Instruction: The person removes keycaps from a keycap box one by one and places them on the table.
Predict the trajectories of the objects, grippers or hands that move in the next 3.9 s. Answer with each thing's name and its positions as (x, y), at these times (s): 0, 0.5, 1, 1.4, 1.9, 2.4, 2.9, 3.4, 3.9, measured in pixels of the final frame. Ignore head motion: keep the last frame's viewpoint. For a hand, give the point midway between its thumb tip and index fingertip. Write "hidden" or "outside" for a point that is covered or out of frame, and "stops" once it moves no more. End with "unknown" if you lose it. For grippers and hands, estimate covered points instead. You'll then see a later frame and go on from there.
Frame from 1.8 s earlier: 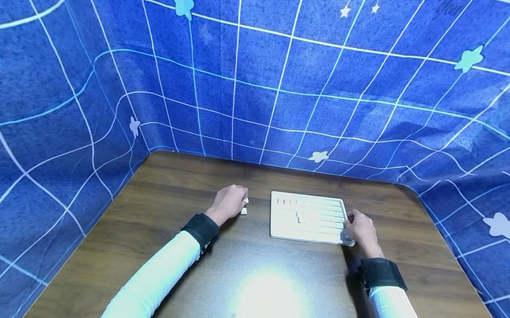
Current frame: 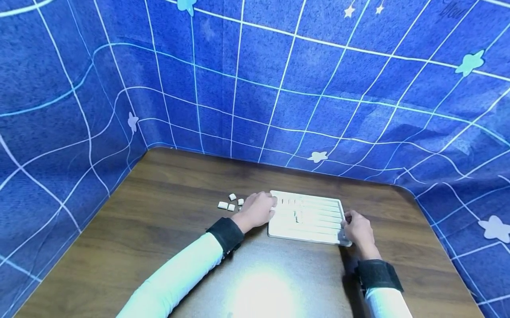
small white keycap: hidden hidden hidden hidden (293, 213) (267, 205) (252, 206) (249, 210) (250, 211)
left hand: (267, 210) (291, 218) (294, 218) (292, 217) (285, 212) (257, 207) (243, 209) (240, 211) (241, 213)

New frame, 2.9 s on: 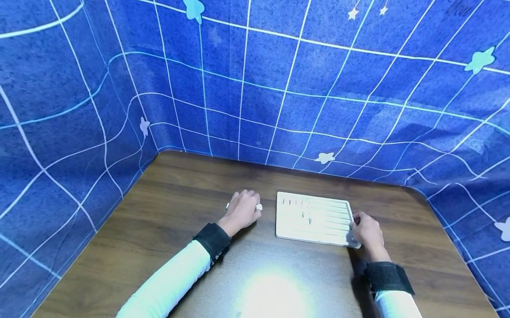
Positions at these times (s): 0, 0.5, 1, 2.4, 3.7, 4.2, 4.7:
small white keycap: (306, 214) (306, 214) (306, 214) hidden hidden hidden (299, 204)
left hand: (251, 210) (248, 212) (248, 214) (294, 213) (299, 214) (298, 213) (291, 212)

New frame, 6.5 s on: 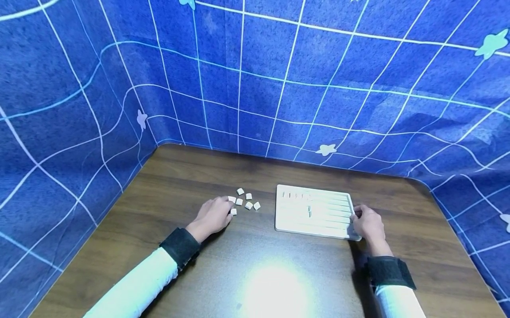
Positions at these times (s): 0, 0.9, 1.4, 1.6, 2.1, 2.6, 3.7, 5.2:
left hand: (225, 213) (252, 211) (290, 210) (300, 210) (308, 212) (308, 212) (303, 211) (243, 208)

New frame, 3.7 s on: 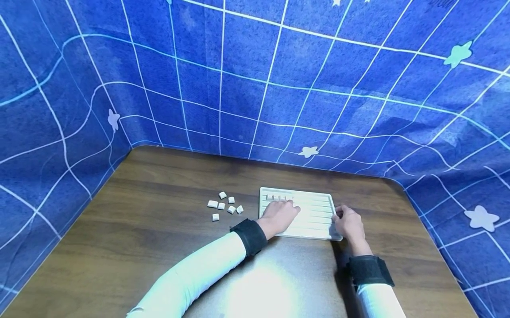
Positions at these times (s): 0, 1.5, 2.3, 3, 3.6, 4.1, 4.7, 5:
left hand: (287, 213) (225, 213) (218, 216) (235, 209) (276, 207) (289, 207) stops

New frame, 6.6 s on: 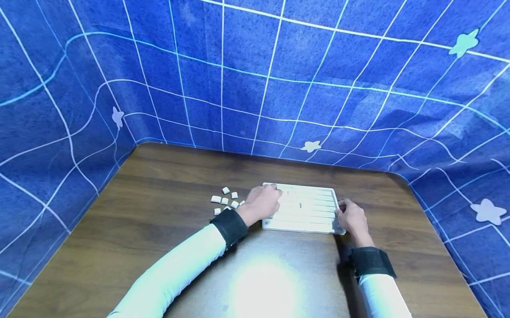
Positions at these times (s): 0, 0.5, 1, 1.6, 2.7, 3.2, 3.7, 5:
small white keycap: hidden (258, 203) (242, 211) (239, 212) stops
small white keycap: (304, 206) (304, 206) (304, 206) (304, 206) (304, 206) hidden hidden (274, 195)
left hand: (273, 200) (250, 204) (233, 214) (228, 215) (281, 205) (300, 204) (298, 207) (264, 202)

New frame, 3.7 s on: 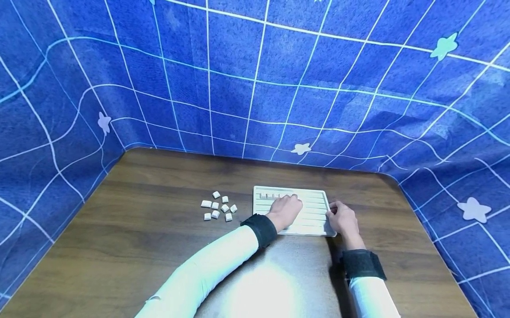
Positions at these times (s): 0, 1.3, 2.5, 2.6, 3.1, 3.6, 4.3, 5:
small white keycap: hidden (265, 198) (198, 210) stops
left hand: (289, 210) (254, 205) (187, 212) (188, 213) (189, 215) (210, 206) (251, 199) (257, 195)

